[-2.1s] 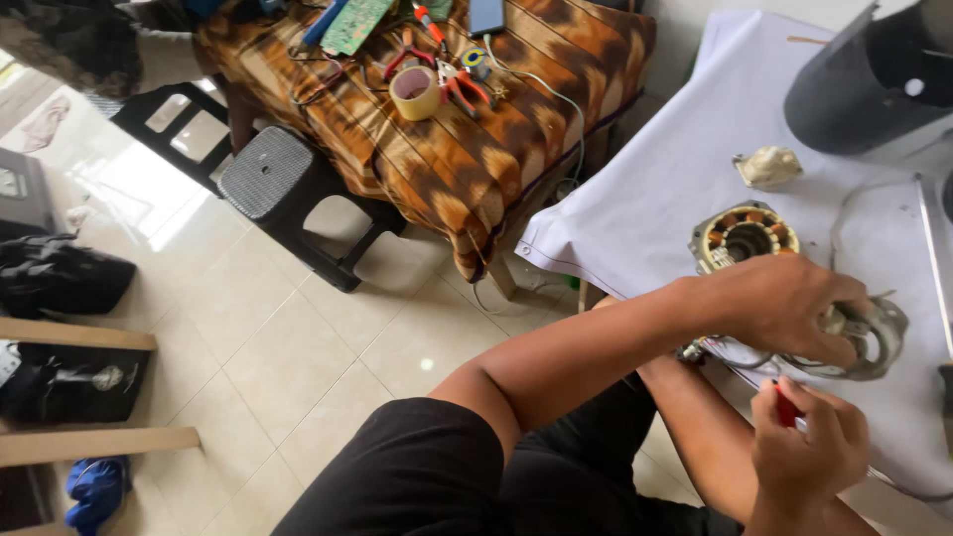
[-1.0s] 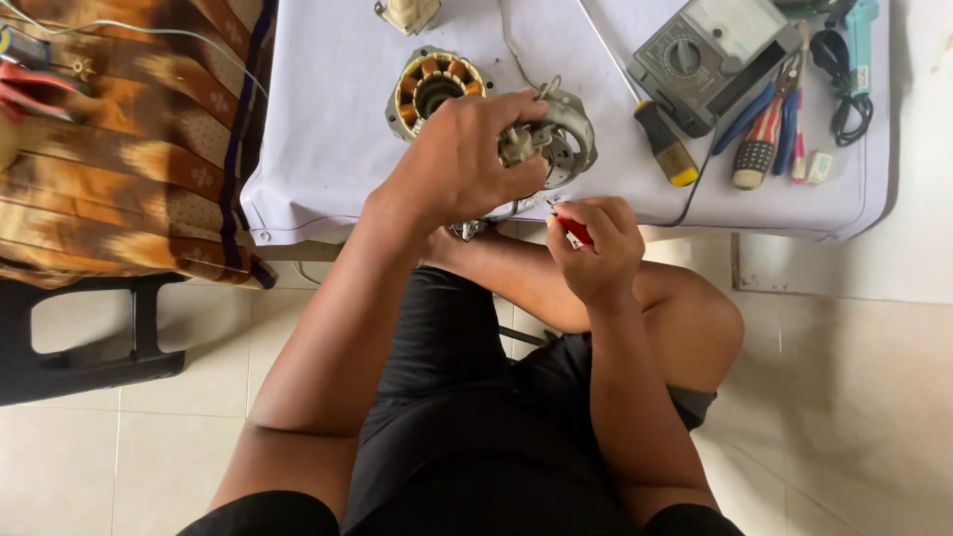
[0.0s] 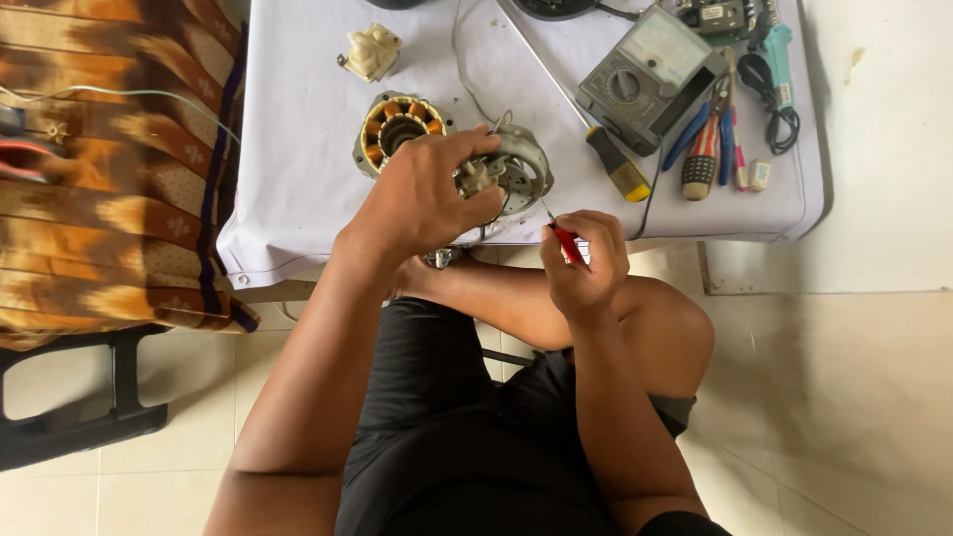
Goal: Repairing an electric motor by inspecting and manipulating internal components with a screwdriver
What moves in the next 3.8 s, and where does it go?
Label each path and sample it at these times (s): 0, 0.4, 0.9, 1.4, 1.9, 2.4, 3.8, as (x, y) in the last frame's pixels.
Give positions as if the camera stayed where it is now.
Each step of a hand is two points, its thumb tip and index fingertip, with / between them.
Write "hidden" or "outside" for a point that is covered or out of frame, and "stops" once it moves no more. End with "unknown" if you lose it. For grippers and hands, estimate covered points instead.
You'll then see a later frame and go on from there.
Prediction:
red utility knife: (567, 244) (548, 249) (571, 231) (563, 233) (567, 228) (563, 234) (572, 224)
left hand: (507, 195)/(496, 143) (506, 188)/(499, 141) (505, 187)/(499, 142) (504, 187)/(498, 141) (504, 190)/(497, 141) (505, 189)/(498, 139) (487, 195)/(494, 141)
right hand: (549, 225)/(561, 224) (528, 231)/(537, 232) (555, 211)/(568, 208) (546, 213)/(560, 210) (553, 210)/(566, 208) (546, 212)/(557, 211) (560, 211)/(572, 209)

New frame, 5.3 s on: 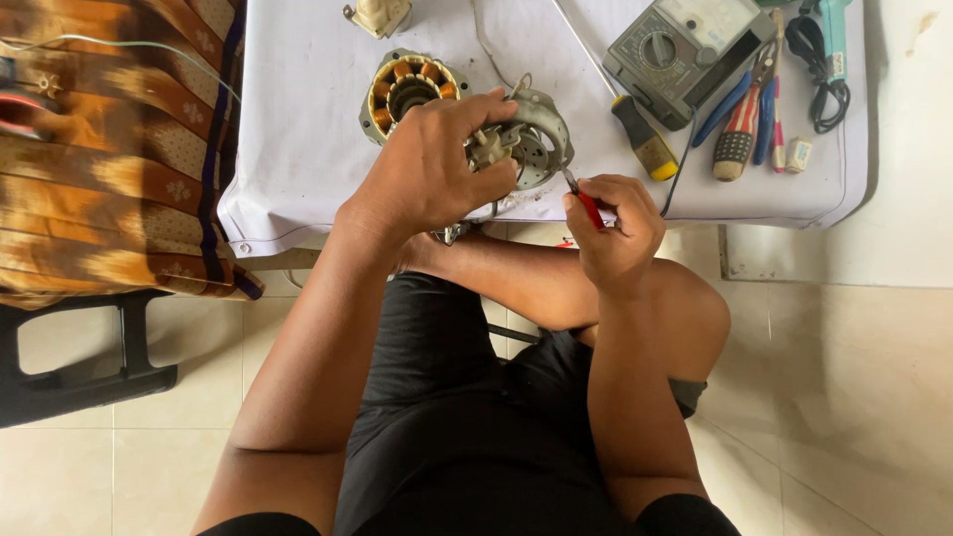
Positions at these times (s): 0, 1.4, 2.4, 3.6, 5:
red utility knife: (591, 210) (590, 213) (576, 225) (573, 184) (577, 180)
left hand: (502, 165)/(512, 108) (500, 166)/(510, 106) (501, 167)/(513, 108) (522, 161)/(514, 108) (528, 162)/(518, 112)
right hand: (573, 193)/(584, 188) (573, 200)/(581, 193) (559, 211)/(562, 203) (554, 158)/(560, 153) (555, 153)/(556, 155)

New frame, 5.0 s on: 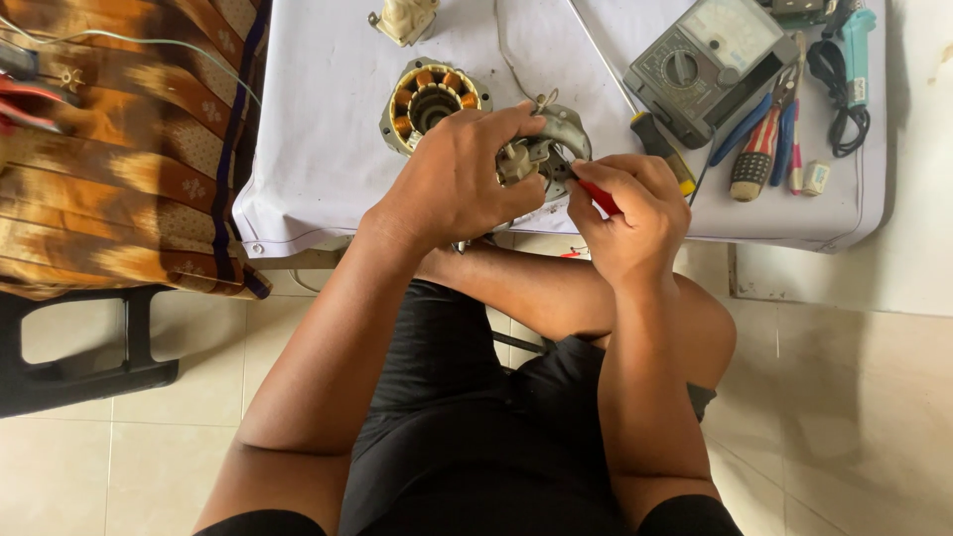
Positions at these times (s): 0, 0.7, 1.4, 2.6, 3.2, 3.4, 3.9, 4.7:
red utility knife: (599, 195) (608, 191) (610, 193) (619, 185) (623, 169) (624, 175) stops
left hand: (551, 176)/(542, 126) (549, 177)/(543, 127) (550, 178)/(542, 125) (532, 180)/(542, 123) stops
right hand: (577, 167)/(579, 169) (587, 165)/(594, 160) (588, 169)/(595, 164) (589, 169)/(593, 160) (590, 163)/(587, 151) (594, 164)/(589, 151) (592, 160)/(592, 148) (592, 170)/(591, 155)

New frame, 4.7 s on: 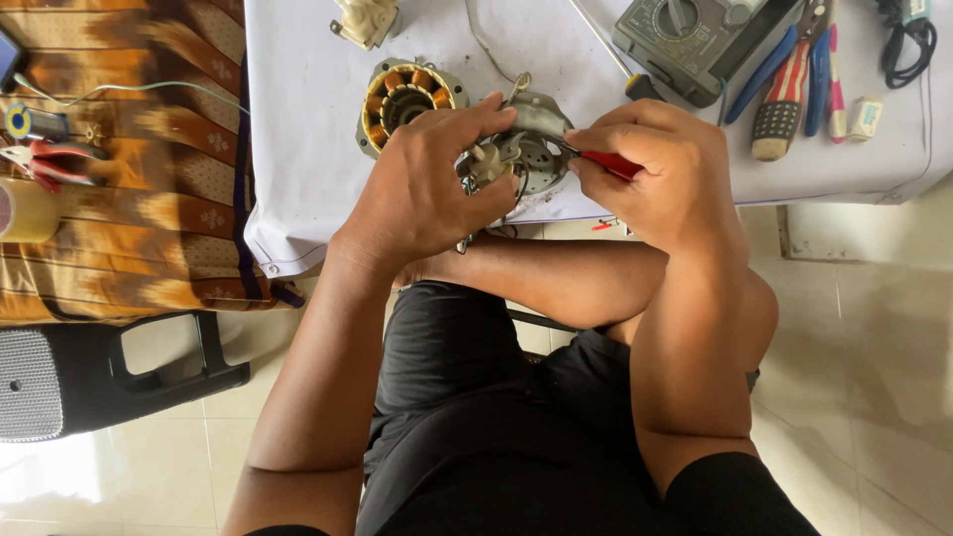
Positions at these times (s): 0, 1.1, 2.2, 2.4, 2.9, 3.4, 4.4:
red utility knife: (612, 164) (611, 165) (616, 163) (614, 166) (607, 167) (621, 157) (602, 90)
right hand: (576, 156)/(570, 140) (579, 154)/(570, 143) (581, 150)/(580, 138) (583, 156)/(578, 141) (569, 157)/(565, 144) (586, 149)/(587, 130) (588, 20)/outside

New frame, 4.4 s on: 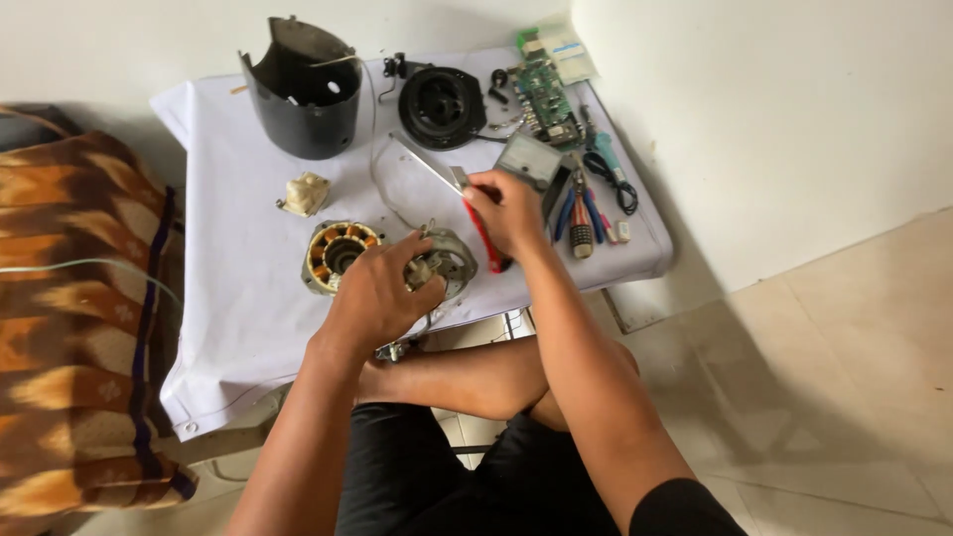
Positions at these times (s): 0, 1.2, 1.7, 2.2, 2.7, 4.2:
pink and white toothbrush: (606, 223) (513, 305) (505, 313) (497, 295) (493, 306) (512, 302)
right hand: (465, 190)/(470, 177) (518, 315)/(513, 305) (514, 316)/(511, 308) (513, 291)/(502, 285) (505, 307)/(497, 299) (518, 300)/(516, 293)

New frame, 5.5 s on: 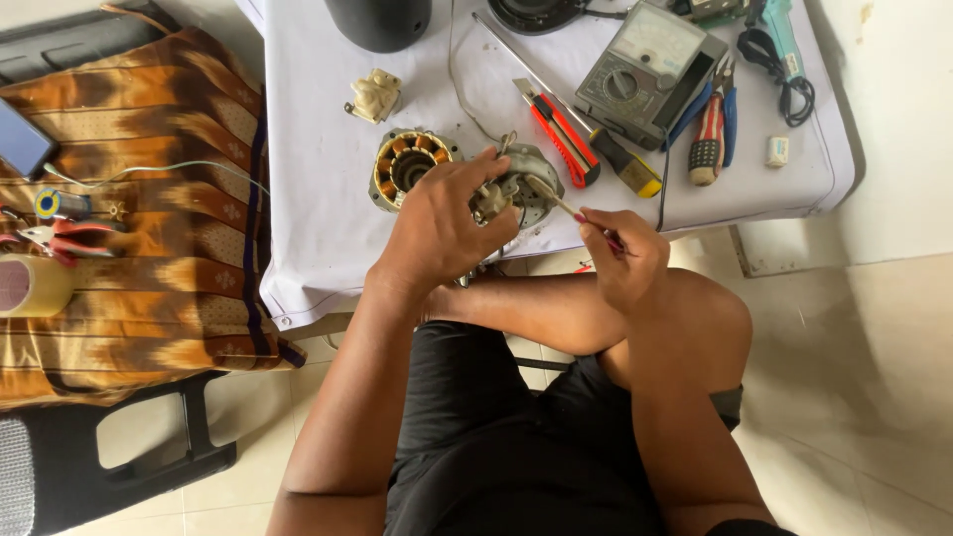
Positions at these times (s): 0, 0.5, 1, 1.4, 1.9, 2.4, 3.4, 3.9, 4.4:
pink and white toothbrush: (581, 217) (593, 197) (584, 219) (572, 219) (583, 222) (587, 229) (588, 244) (594, 243) (563, 260)
right hand: (583, 224)/(585, 215) (599, 206)/(599, 198) (581, 222)/(584, 219) (577, 226)/(577, 223) (588, 228)/(591, 221) (591, 236)/(593, 232) (596, 247)/(600, 239) (603, 245)/(606, 237) (569, 265)/(570, 252)

